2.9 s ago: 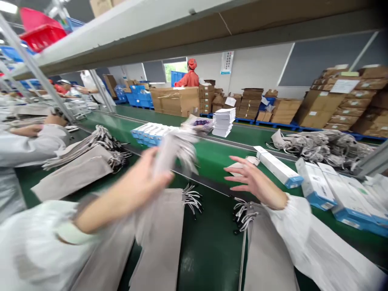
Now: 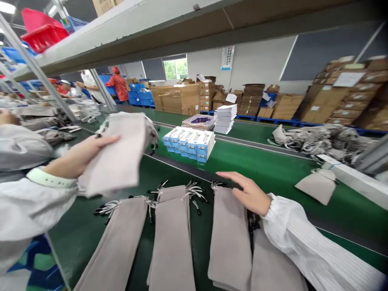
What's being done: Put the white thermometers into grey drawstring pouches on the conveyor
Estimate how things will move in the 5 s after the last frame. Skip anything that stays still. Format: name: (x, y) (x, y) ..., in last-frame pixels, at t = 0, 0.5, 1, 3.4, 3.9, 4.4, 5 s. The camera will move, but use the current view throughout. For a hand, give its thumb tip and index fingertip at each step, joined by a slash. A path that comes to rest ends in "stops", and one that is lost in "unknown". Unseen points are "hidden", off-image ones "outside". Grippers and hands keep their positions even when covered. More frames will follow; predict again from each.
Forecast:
bunch of grey drawstring pouches: (118, 155) (335, 228) (294, 274) (294, 257) stops
stack of grey drawstring pouches: (273, 265) (273, 265) (273, 265) (273, 265) (273, 265) outside outside
left hand: (143, 149)/(140, 142) (292, 172)/(290, 160) (222, 243)/(239, 231) unknown
right hand: (235, 191)/(219, 175) (320, 156)/(308, 140) (280, 218)/(276, 195) (292, 175)/(287, 155) outside outside outside

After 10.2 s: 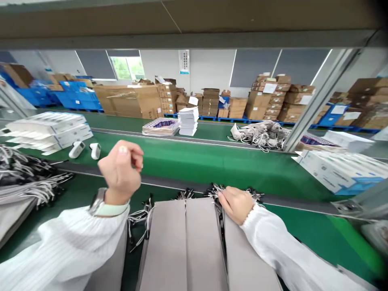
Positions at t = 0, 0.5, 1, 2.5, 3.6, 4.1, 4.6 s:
grey drawstring pouch: hidden hidden (243, 231) (237, 227) (236, 234) (239, 239) (240, 242)
left hand: (125, 148)/(143, 155) (207, 177)/(203, 186) (227, 200)/(235, 194) (223, 203)/(231, 199) (222, 200)/(224, 200) stops
right hand: (222, 191)/(226, 201) (219, 195)/(223, 204) (242, 209)/(237, 196) (232, 200)/(236, 206) (229, 199)/(232, 201) stops

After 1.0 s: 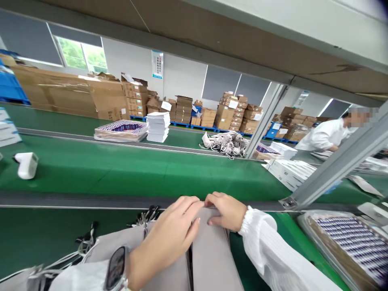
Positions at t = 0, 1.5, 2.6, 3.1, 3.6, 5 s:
white thermometer: (27, 165) (27, 165) (27, 165) (27, 165) (27, 165) (220, 188)
grey drawstring pouch: (212, 252) (206, 248) (206, 257) (209, 262) (210, 266) (216, 260)
left hand: (196, 218)/(205, 208) (192, 220)/(201, 214) (192, 216)/(194, 215) (192, 217)/(194, 215) (194, 217)/(194, 216) (197, 209)/(201, 216)
right hand: (212, 223)/(208, 209) (202, 215)/(207, 221) (200, 214)/(202, 216) (200, 214)/(202, 215) (199, 214)/(202, 216) (211, 177)/(206, 169)

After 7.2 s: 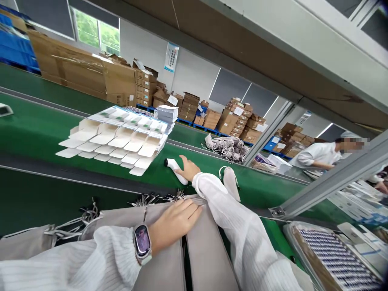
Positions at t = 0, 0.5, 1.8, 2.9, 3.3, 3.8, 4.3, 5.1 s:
white thermometer: (176, 171) (212, 172) hidden hidden hidden hidden hidden hidden
grey drawstring pouch: (208, 251) (212, 249) (203, 239) (249, 198) (260, 188) stops
left hand: (195, 214)/(202, 213) (198, 209)/(196, 216) (187, 189)/(182, 207) (194, 214)/(200, 208) (192, 215)/(197, 211) (193, 216)/(194, 214) (194, 209)/(189, 216) (194, 213)/(191, 219)
right hand: (178, 172)/(182, 159) (217, 170)/(224, 151) (206, 267)/(185, 236) (225, 154)/(222, 138) (213, 210)/(207, 207) (201, 216)/(198, 212) (192, 205)/(193, 207) (195, 208)/(191, 207)

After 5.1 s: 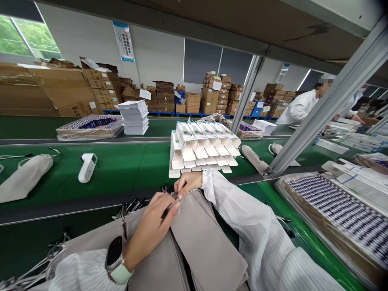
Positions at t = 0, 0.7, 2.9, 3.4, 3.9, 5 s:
grey drawstring pouch: (208, 242) (207, 243) (173, 211) (171, 212) (189, 148) (217, 162)
right hand: (179, 199)/(177, 198) (179, 198)/(177, 198) (160, 175)/(165, 181) (186, 147)/(186, 150) (185, 150)/(190, 138) unknown

